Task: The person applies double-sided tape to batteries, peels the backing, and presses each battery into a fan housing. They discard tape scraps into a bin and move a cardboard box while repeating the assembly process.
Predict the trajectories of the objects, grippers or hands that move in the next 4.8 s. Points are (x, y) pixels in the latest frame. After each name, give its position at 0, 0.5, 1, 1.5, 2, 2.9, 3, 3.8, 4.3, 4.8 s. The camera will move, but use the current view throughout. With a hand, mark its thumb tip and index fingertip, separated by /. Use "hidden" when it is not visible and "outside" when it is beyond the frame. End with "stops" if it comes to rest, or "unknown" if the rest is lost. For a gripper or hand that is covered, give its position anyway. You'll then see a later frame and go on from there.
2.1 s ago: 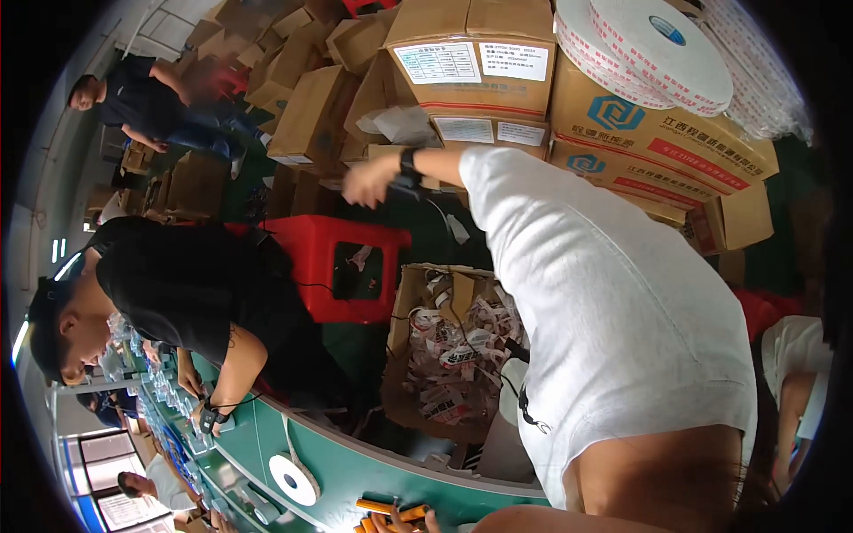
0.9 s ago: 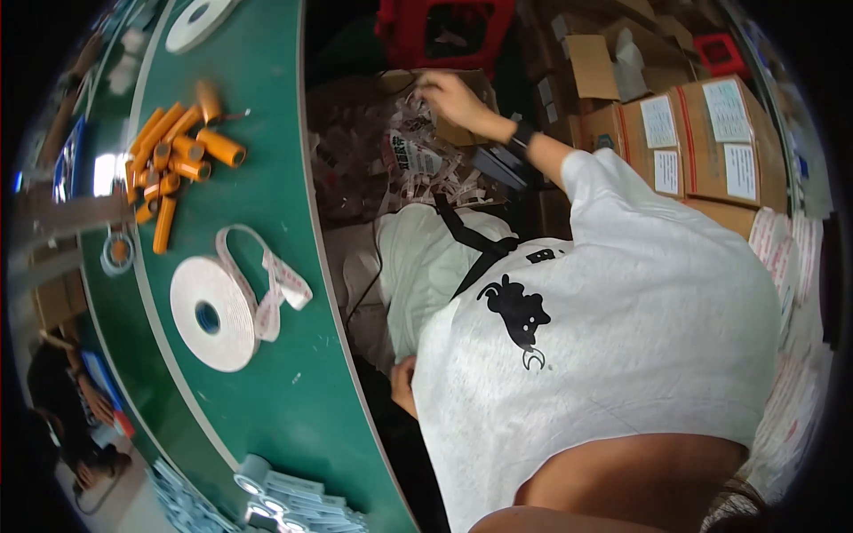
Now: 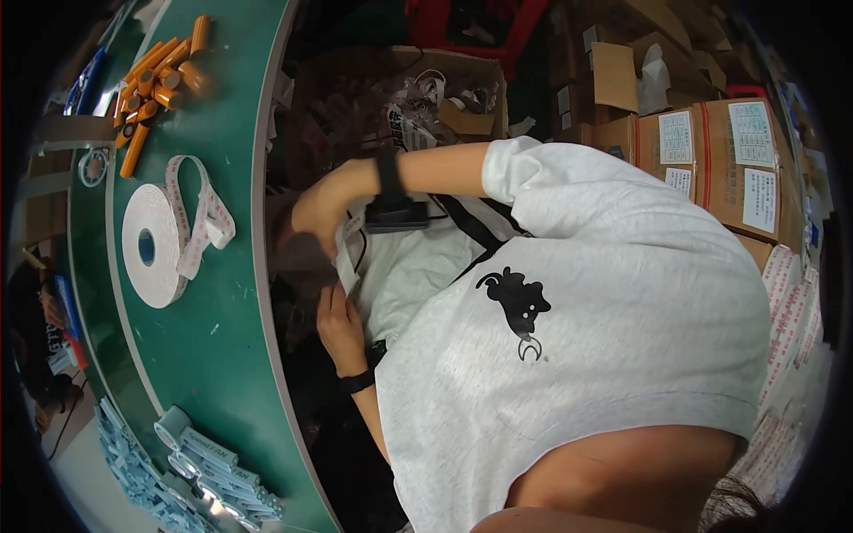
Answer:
white double-sided tape roll: (153, 247) (153, 247) (153, 247) (153, 247) (153, 247) (156, 302) (148, 352) (130, 427) (121, 389) (83, 358)
bunch of tape backing scraps: (346, 253) (335, 224) (353, 122) (401, 54) outside hidden hidden hidden hidden hidden
orange battery with wires: (135, 151) (135, 151) (135, 151) (135, 151) (135, 151) (132, 199) (135, 190) (160, 338) (106, 337) (88, 267)
light blue fan housing: hidden hidden hidden hidden hidden hidden hidden hidden (71, 361) (76, 322)
light blue fan housing: hidden hidden hidden hidden hidden hidden hidden hidden (59, 360) (64, 320)
left hand: (347, 303)/(344, 285) (325, 290)/(310, 277) (298, 286)/(295, 282) (420, 132)/(390, 112) (351, 216)/(346, 211) (210, 318)/(168, 312) (202, 350)/(166, 353) (162, 389)/(149, 407) (168, 354)/(142, 375) (126, 301)/(111, 344)
right hand: (333, 259)/(304, 251) (307, 258)/(292, 253) (340, 79)/(335, 72) (463, 3)/(446, 10) outside/(385, 1) (140, 190)/(133, 185) (157, 188)/(145, 182) (174, 372)/(180, 352) (103, 348)/(115, 334) (71, 269)/(76, 267)

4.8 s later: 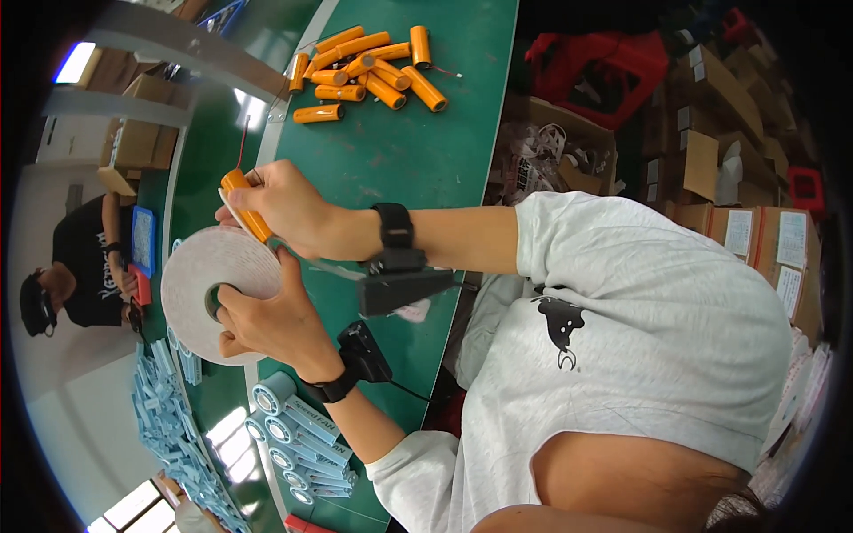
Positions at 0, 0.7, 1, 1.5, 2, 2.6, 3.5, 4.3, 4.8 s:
white double-sided tape roll: (221, 296) (314, 163) stops
orange battery with wires: (247, 205) (318, 65) (316, 53) (312, 71) (313, 55) (327, 70) (389, 158) hidden hidden
light blue fan housing: (166, 296) (166, 296) (166, 296) (166, 296) (166, 296) (201, 289) (335, 286) (322, 270) (308, 275)
light blue fan housing: (158, 293) (158, 293) (158, 293) (158, 293) (158, 293) (174, 290) (275, 304) stops
light blue fan housing: (195, 255) (202, 220) (204, 219) (282, 365) (294, 368) stops
light blue fan housing: (177, 248) (183, 216) (183, 230) (282, 404) hidden hidden hidden hidden hidden
left hand: (283, 254)/(245, 290) (226, 220)/(186, 192) (219, 247)/(192, 242) (325, 388)/(292, 407) (305, 446)/(272, 445) (219, 318)/(184, 317) (331, 299)/(306, 262) (334, 278)/(326, 267) (324, 277)/(304, 265)
right hand: (225, 200)/(226, 200) (353, 37)/(307, 41) (349, 39)/(310, 40) (342, 47)/(301, 48) (336, 75)/(301, 72) (329, 122)/(315, 102) (361, 210)/(356, 189) (366, 268)/(354, 259) (352, 262)/(347, 260)

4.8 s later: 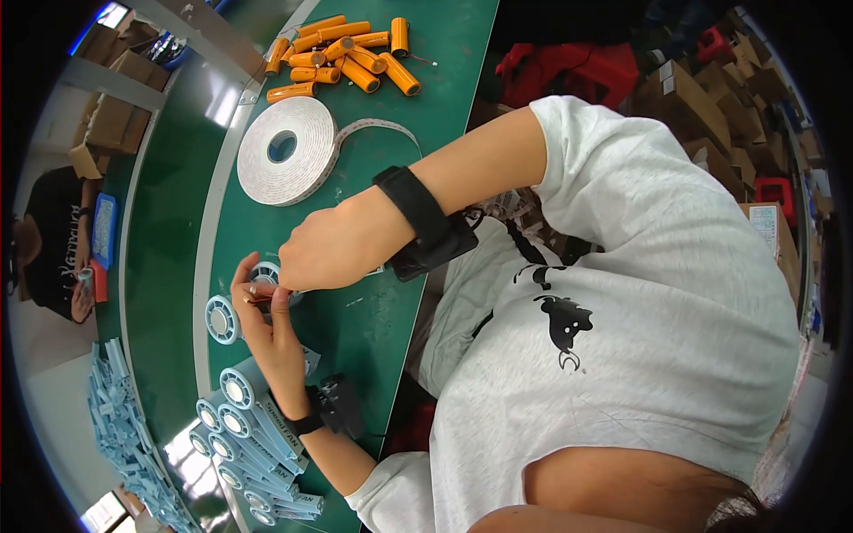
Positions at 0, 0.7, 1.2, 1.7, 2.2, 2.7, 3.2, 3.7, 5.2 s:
white double-sided tape roll: (287, 149) (287, 149) (287, 144) (158, 299) (178, 305) (197, 208) (296, 150) stops
orange battery with wires: hidden (162, 221) outside stops
orange battery with wires: hidden (408, 44) (426, 31) (493, 172) (180, 221) (245, 90) (362, 6) (248, 238) (286, 288)
light blue fan housing: (268, 284) (160, 247) (236, 46) stops
light blue fan housing: (227, 321) (227, 321) (227, 321) (227, 321) (227, 321) (227, 321) (227, 321) (269, 303) (256, 304)
left hand: (288, 287)/(266, 271) (150, 271)/(132, 257) (310, 210)/(267, 165) (236, 293)/(159, 301) (258, 290)/(186, 299) (290, 206)/(222, 208) (197, 315)/(197, 259) (276, 333)/(253, 311) (272, 322)/(244, 295)
right hand: (322, 272)/(316, 269) (390, 88)/(400, 64) (370, 84)/(354, 72) (433, 263)/(422, 237) (175, 247)/(186, 242) (247, 55)/(242, 45) (361, 26)/(324, 6) (289, 257)/(247, 245) (296, 300)/(277, 297)

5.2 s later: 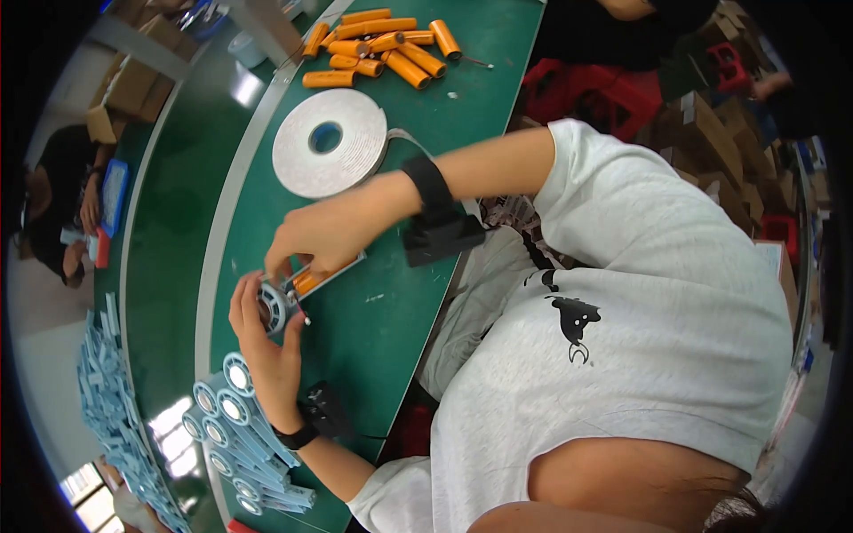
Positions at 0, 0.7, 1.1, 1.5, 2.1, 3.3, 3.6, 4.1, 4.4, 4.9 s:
white double-sided tape roll: (329, 141) (329, 141) (329, 141) (321, 138) (208, 244) (299, 223) (306, 203) stops
orange battery with wires: (311, 280) (172, 210) (176, 186) (188, 137) stops
orange battery with wires: hidden hidden (445, 31) (456, 92) (465, 48) (330, 82) (306, 92) (254, 314) (236, 371) (275, 359)
light blue fan housing: (293, 296) (171, 200) (175, 152) stops
light blue fan housing: (248, 378) (248, 378) (248, 378) (248, 378) (248, 378) (248, 378) (245, 385) (278, 340) (296, 329) (260, 350)
left hand: (284, 311)/(258, 282) (150, 260)/(127, 227) (216, 238)/(190, 197) (347, 189)/(303, 141) (273, 248)/(199, 247) (337, 258)/(297, 217) (253, 389)/(219, 347) (282, 360)/(254, 342) (302, 349)/(291, 334) (272, 342)/(268, 343)
right hand: (310, 291)/(290, 286) (390, 46)/(361, 36) (434, 42)/(418, 39) (392, 151)/(395, 135) (373, 153)/(375, 152) outside (327, 62)/(267, 45) (297, 287)/(256, 284) (297, 328)/(262, 321) (323, 335)/(311, 327)

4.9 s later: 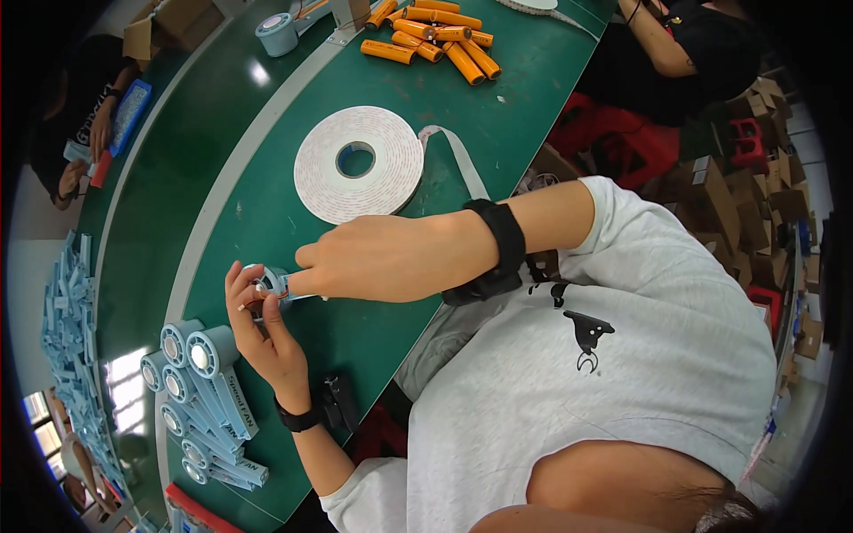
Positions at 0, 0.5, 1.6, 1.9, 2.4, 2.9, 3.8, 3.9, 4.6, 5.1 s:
white double-sided tape roll: (359, 164) (359, 164) (369, 161) (318, 181) (178, 260) (205, 252) (313, 219) (326, 176) stops
orange battery with wires: (346, 269) (347, 282) (295, 43) stops
orange battery with wires: hidden hidden (407, 90) (397, 97) (539, 142) (250, 173) (318, 12) (342, 20) (267, 176) (272, 280)
light blue fan housing: (273, 288) (294, 292) (264, 70) stops
light blue fan housing: (217, 365) (217, 365) (217, 365) (217, 365) (217, 365) (217, 365) (217, 365) (217, 365) (217, 365) (287, 286)
left hand: (278, 289)/(273, 289) (281, 310)/(246, 268) (382, 229)/(350, 173) (352, 235)/(303, 196) (250, 245)/(180, 258) (268, 252)/(193, 251) (351, 246)/(309, 218) (308, 273)/(281, 224) (257, 329)/(229, 305) (274, 306)/(265, 291)
right hand: (341, 290)/(331, 279) (324, 289)/(299, 282) (399, 102)/(393, 86) (396, 124)/(387, 113) (372, 249)/(377, 241) (230, 201)/(237, 200) outside outside (266, 178)/(234, 155) (294, 286)/(262, 279)

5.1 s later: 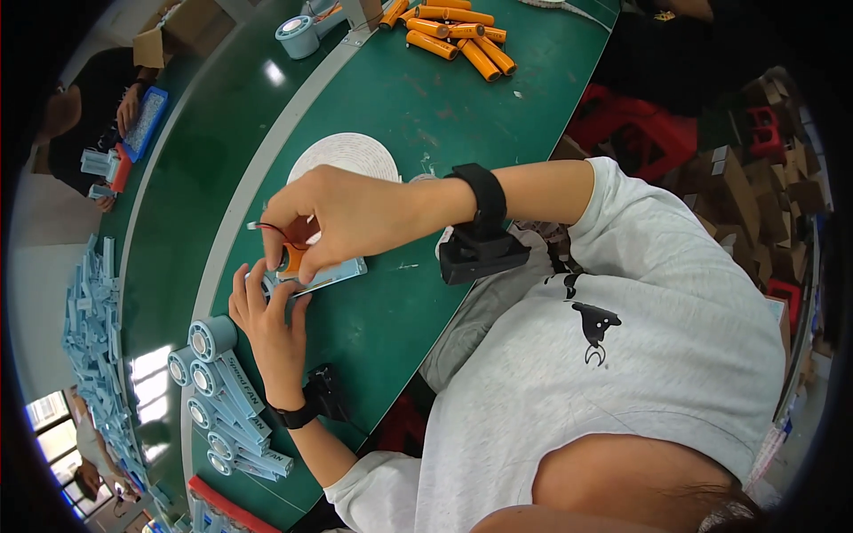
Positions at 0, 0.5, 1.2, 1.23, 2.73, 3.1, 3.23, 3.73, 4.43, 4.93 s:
white double-sided tape roll: (344, 163) (344, 163) (344, 163) (344, 163) (247, 250) (250, 249) (255, 241) (254, 242) (188, 297) (203, 281)
orange battery with wires: (293, 259) (302, 280) (334, 257) (327, 262) (256, 54) stops
orange battery with wires: hidden hidden hidden hidden (430, 109) (442, 132) (384, 109) (358, 82) (351, 213) (357, 188)
orange battery with wires: hidden hidden hidden hidden (430, 75) (428, 145) (435, 105) stops
light blue fan housing: (309, 277) (279, 289) (293, 282) (284, 285) (245, 81) stops
left hand: (298, 300)/(289, 286) (277, 292)/(277, 286) (273, 310)/(245, 273) (270, 313)/(240, 273) (285, 276)/(231, 266) (297, 271)/(232, 259) (303, 269)/(240, 253) (306, 267)/(246, 257) (233, 283)/(192, 305) (252, 272)/(205, 289)
right hand: (316, 277)/(285, 271) (323, 270)/(313, 267) (318, 255)/(295, 259) (320, 246)/(292, 251) (437, 131)/(434, 118) (446, 143)/(428, 110) (403, 121)/(369, 91) (341, 126)/(337, 96) (351, 210)/(346, 200) (365, 210)/(358, 181)

